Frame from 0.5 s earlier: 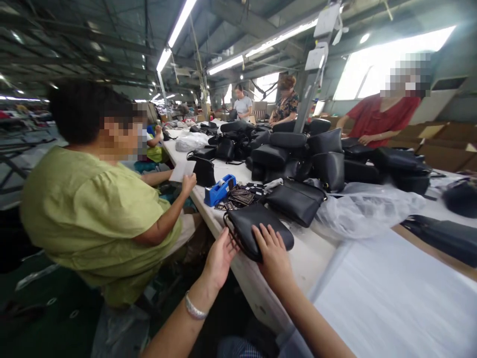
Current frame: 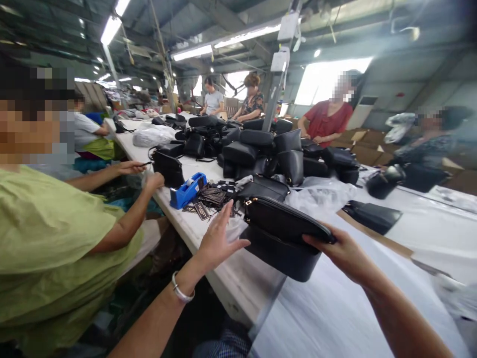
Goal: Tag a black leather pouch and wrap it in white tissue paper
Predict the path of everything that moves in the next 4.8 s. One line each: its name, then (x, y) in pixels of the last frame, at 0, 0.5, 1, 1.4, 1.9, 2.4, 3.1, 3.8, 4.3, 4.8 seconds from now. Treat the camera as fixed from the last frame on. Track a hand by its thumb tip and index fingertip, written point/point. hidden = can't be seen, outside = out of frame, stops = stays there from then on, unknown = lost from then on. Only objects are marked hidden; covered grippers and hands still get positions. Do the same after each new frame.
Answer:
black leather pouch: (285, 237) (350, 267) (353, 315) (350, 312) (367, 321) stops
white tissue paper sheet: (350, 303) (350, 303) (350, 303) (350, 303) (350, 303) (350, 303) (350, 303) (361, 288) (375, 286) (394, 330)
left hand: (246, 241)/(231, 203) (295, 244)/(306, 230) (287, 273)/(315, 287) (278, 269)/(309, 277) (355, 316)/(377, 295) (363, 330)/(387, 315) (353, 323)/(388, 315) (359, 336)/(382, 314) (369, 252)/(398, 232) (372, 253)/(366, 254)
right hand: (305, 238)/(302, 231) (439, 299)/(419, 275) outside/(420, 354) outside outside outside (402, 258)/(394, 254) (383, 245)/(380, 245) (417, 272)/(408, 263) (464, 319)/(454, 289)

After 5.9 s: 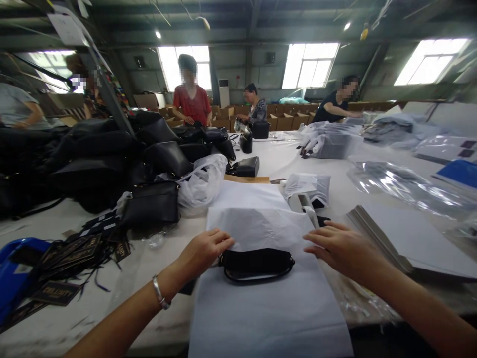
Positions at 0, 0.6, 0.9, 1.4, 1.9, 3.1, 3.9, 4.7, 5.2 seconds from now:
white tissue paper sheet: (261, 273) (260, 274) (262, 271) (260, 275) (261, 274) (262, 272) (260, 257) stops
left hand: (223, 243)/(235, 242) (244, 253)/(248, 234) (254, 266)/(257, 243) (254, 267)/(258, 244) (258, 262)/(259, 240) (258, 263)/(259, 240) (260, 290)/(256, 281) (255, 268)/(253, 271) (255, 267)/(253, 270)
right hand: (301, 242)/(297, 233) (264, 271)/(256, 241) (288, 329)/(277, 297) (281, 332)/(278, 331) (282, 320)/(283, 329) (286, 314)/(282, 321) (274, 279)/(271, 284) (289, 327)/(281, 322) (296, 335)/(294, 331)

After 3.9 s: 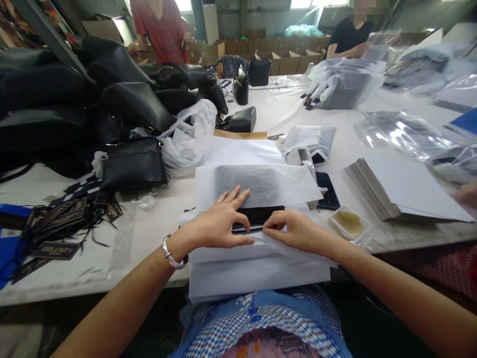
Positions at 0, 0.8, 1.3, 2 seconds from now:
left hand: (252, 240)/(248, 232) (247, 222)/(246, 224) stops
right hand: (266, 230)/(263, 234) (278, 266)/(271, 263) (283, 271)/(282, 268) (279, 223)/(281, 228)

